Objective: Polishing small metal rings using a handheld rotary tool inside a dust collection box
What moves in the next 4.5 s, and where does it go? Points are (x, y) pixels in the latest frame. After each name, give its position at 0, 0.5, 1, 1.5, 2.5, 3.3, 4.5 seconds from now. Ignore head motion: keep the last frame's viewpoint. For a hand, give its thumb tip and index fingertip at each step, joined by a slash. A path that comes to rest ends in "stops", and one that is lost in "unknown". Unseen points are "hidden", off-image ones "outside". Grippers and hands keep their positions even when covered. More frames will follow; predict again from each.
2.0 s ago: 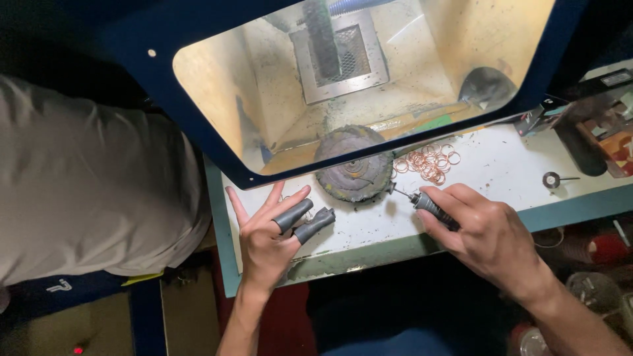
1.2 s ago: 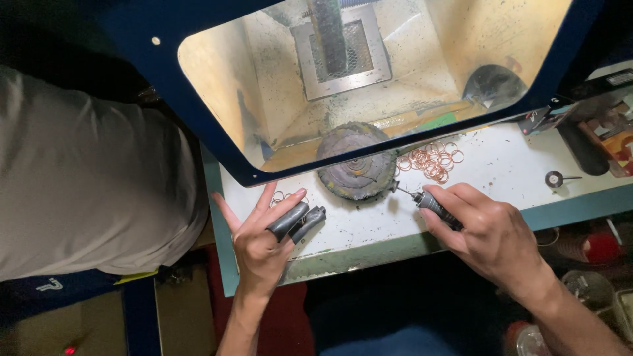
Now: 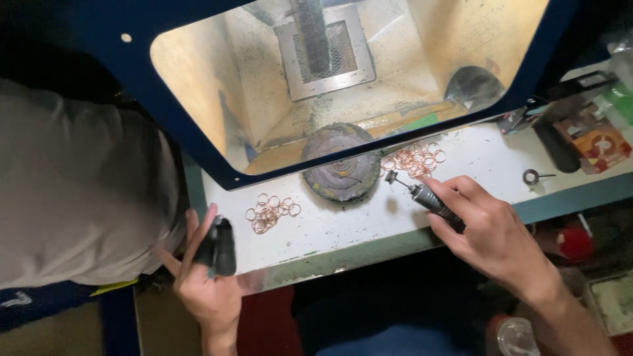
handheld rotary tool: (431, 201) (428, 163) (423, 159) (414, 163) (360, 175) (401, 182) (429, 165)
left hand: (234, 237)/(231, 228) (339, 262)/(340, 250) (345, 248)/(340, 236) (333, 245)/(329, 259) (355, 201)/(341, 202) (338, 207)/(339, 205) (353, 204)/(340, 201)
right hand: (430, 220)/(423, 177) (420, 178)/(424, 137) (415, 172)/(420, 140) (396, 181)/(403, 149) (345, 194)/(351, 141) (391, 188)/(393, 157) (423, 169)/(432, 147)

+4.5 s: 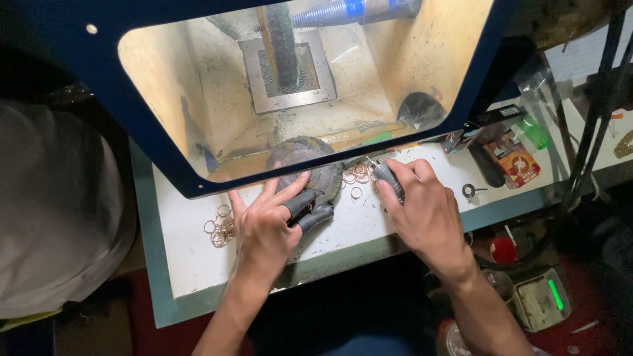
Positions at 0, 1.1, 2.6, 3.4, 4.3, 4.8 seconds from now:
handheld rotary tool: (387, 179) (377, 207) (347, 216) stops
left hand: (316, 216)/(303, 213) (318, 218)/(311, 207) stops
right hand: (382, 183)/(389, 163) (363, 212)/(363, 188) (342, 228)/(334, 205) stops

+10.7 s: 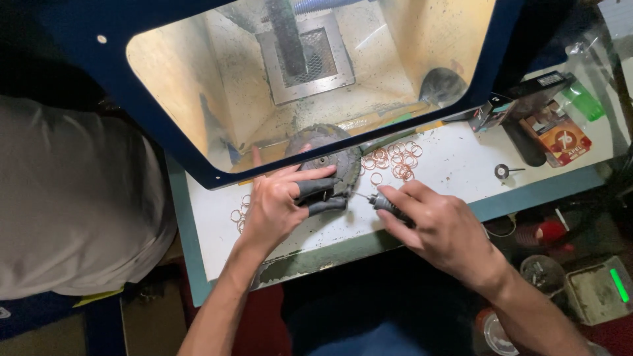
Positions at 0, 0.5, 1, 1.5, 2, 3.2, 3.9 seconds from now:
handheld rotary tool: (390, 205) (401, 202) (360, 207) (370, 209) (404, 200) (407, 202) (395, 201)
left hand: (338, 205)/(333, 190) (333, 203)/(331, 191) (335, 205)/(331, 189) (336, 205)/(331, 188) (331, 209)/(323, 190) (226, 241)/(211, 225) (358, 264)/(352, 243)
right hand: (380, 216)/(380, 193) (390, 210)/(391, 187) (353, 217)/(353, 197) (364, 218)/(362, 195) (397, 213)/(394, 183) (406, 217)/(396, 178) (378, 216)/(375, 188)

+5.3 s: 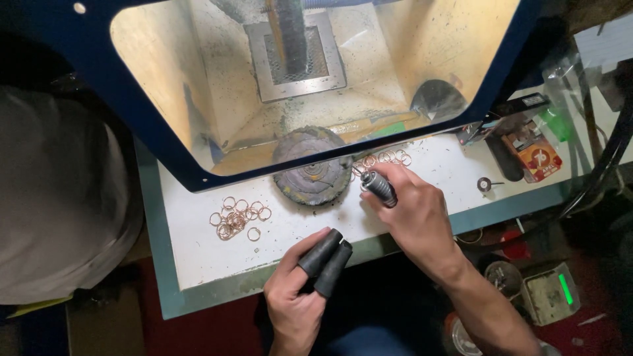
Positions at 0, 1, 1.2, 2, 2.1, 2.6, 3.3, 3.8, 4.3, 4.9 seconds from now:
handheld rotary tool: (379, 188) (423, 237) (435, 246) (423, 260) (425, 259) (419, 263) (412, 267) (410, 267) stops
small copper ring: (342, 240) (382, 256) (384, 261) (368, 258) (369, 258) (365, 256) (362, 256) stops
left hand: (342, 258)/(331, 238) (373, 278)/(353, 241) (370, 279)/(353, 249) (359, 283)/(355, 252) (363, 283)/(355, 251) (346, 276)/(347, 251) (349, 273)/(347, 253) (357, 270)/(346, 246) stops
right hand: (366, 194)/(372, 167) (389, 256)/(394, 236) (388, 258)/(395, 247) (380, 267)/(388, 254) (382, 265)/(389, 249) (375, 261)/(383, 250) (372, 264)/(382, 251) (369, 266)/(380, 249) stops

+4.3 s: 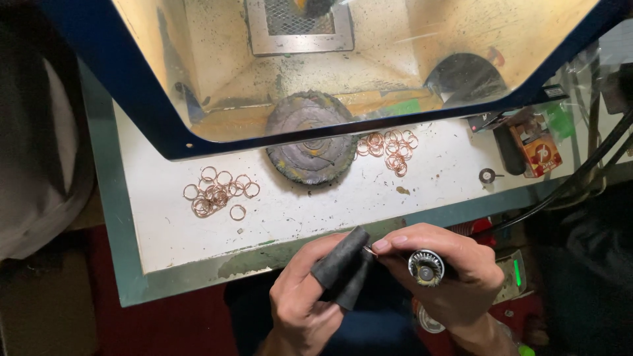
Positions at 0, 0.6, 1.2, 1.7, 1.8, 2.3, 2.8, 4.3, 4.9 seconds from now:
handheld rotary tool: (425, 267) (424, 269) (420, 265) (366, 186) (353, 175) (331, 172) (327, 177) (399, 148) (412, 180)
small copper ring: (369, 249) (368, 251) (366, 248) (334, 186) (326, 179) hidden hidden (313, 183) (313, 182)
left hand: (363, 269)/(355, 242) (363, 268)/(354, 243) (362, 263)/(353, 236) (326, 229)/(299, 200) (297, 222)/(292, 210) (302, 198)/(307, 186) (296, 192)/(288, 194) (307, 197)/(316, 184) (299, 195)/(293, 205)
right hand: (377, 262)/(394, 242) (376, 262)/(394, 242) (376, 259)/(390, 240) (338, 190)/(345, 184) (326, 184)/(332, 181) (316, 187)/(320, 169) (319, 184)/(322, 171) (390, 160)/(405, 132) (400, 190)/(406, 151)

